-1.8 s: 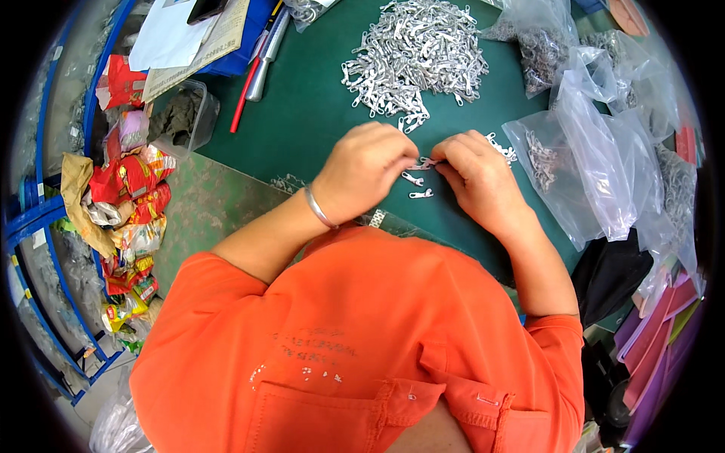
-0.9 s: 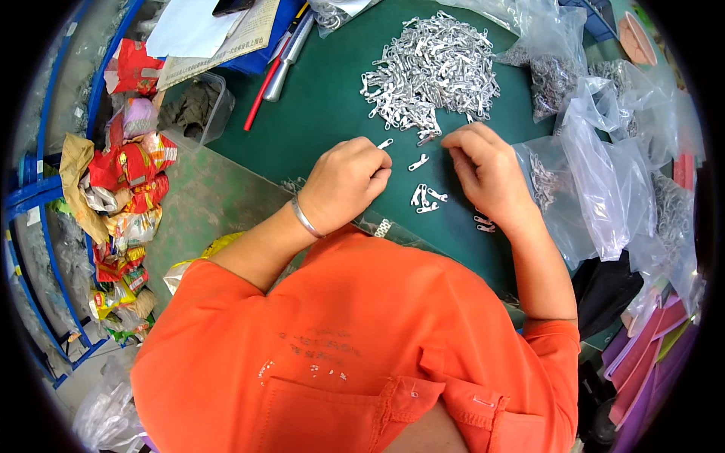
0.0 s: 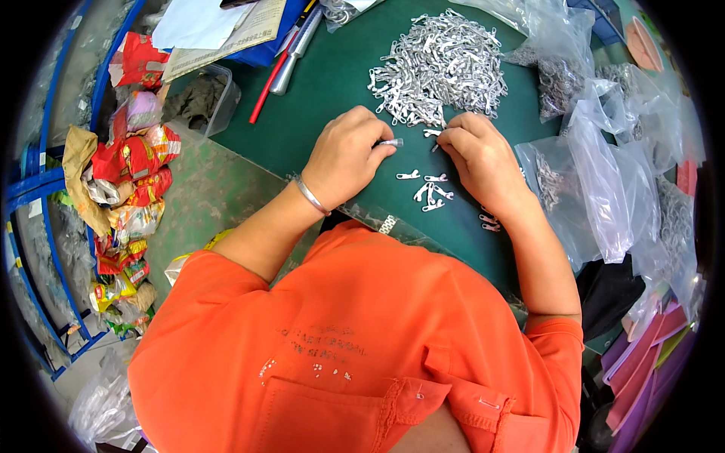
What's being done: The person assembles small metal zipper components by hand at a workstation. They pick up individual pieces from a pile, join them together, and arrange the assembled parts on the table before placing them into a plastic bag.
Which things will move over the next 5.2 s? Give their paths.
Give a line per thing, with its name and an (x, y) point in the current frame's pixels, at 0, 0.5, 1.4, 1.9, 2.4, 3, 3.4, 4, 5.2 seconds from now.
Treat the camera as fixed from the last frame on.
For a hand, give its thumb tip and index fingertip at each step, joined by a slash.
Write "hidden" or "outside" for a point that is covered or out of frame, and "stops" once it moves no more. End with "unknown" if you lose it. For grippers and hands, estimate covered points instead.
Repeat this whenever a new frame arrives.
silver zipper pull: (392, 143) (408, 147) (424, 166) (421, 166) hidden hidden hidden hidden hidden
silver zipper pull: hidden hidden hidden hidden hidden (456, 145) (452, 158) (448, 153) (449, 164)
left hand: (388, 143)/(386, 135) (403, 149)/(407, 135) (407, 161)/(414, 156) (404, 139)/(410, 134) (412, 165)/(426, 152) (419, 136)/(419, 131) (415, 142)/(419, 136) (418, 153)/(423, 141) (414, 149)/(416, 144)
right hand: (450, 146)/(445, 141) (473, 151)/(465, 144) (446, 144)/(439, 134) (452, 152)/(451, 150) (452, 169)/(443, 159) (472, 141)/(464, 131) (468, 157)/(467, 150) (458, 162)/(459, 153) (452, 147)/(453, 142)

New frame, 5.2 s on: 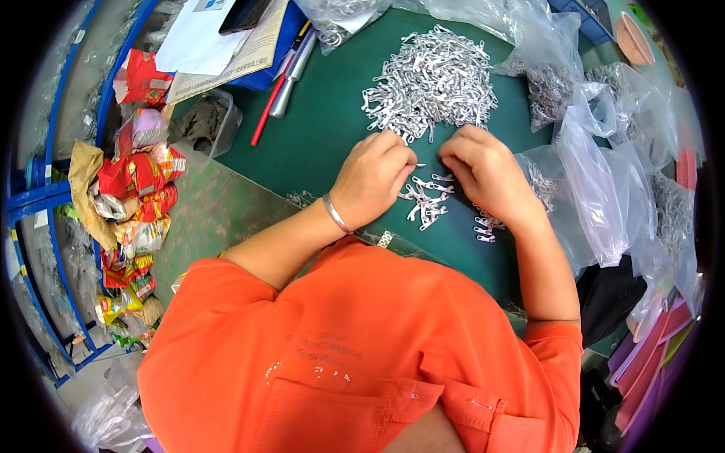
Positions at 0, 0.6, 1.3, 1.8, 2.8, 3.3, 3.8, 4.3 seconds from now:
clear plastic bag: (595, 188) (595, 188) (595, 188) (595, 188) (580, 205) (592, 185) stops
small bunch of zipper pulls: (426, 200) (426, 200) (469, 204) (445, 186) (589, 160) hidden hidden hidden
left hand: (408, 165)/(409, 160) (408, 165)/(411, 160) (447, 217)/(460, 187) (419, 164)/(423, 159) (562, 166)/(570, 162) (381, 84)/(359, 58) (420, 133)/(416, 104) (421, 167)/(433, 149)
right hand: (444, 162)/(444, 157) (459, 153)/(446, 144) (454, 247)/(493, 167) (437, 202)/(435, 184) (585, 158)/(572, 155) (476, 220)/(476, 200) (587, 180)/(590, 169) (464, 175)/(458, 157)

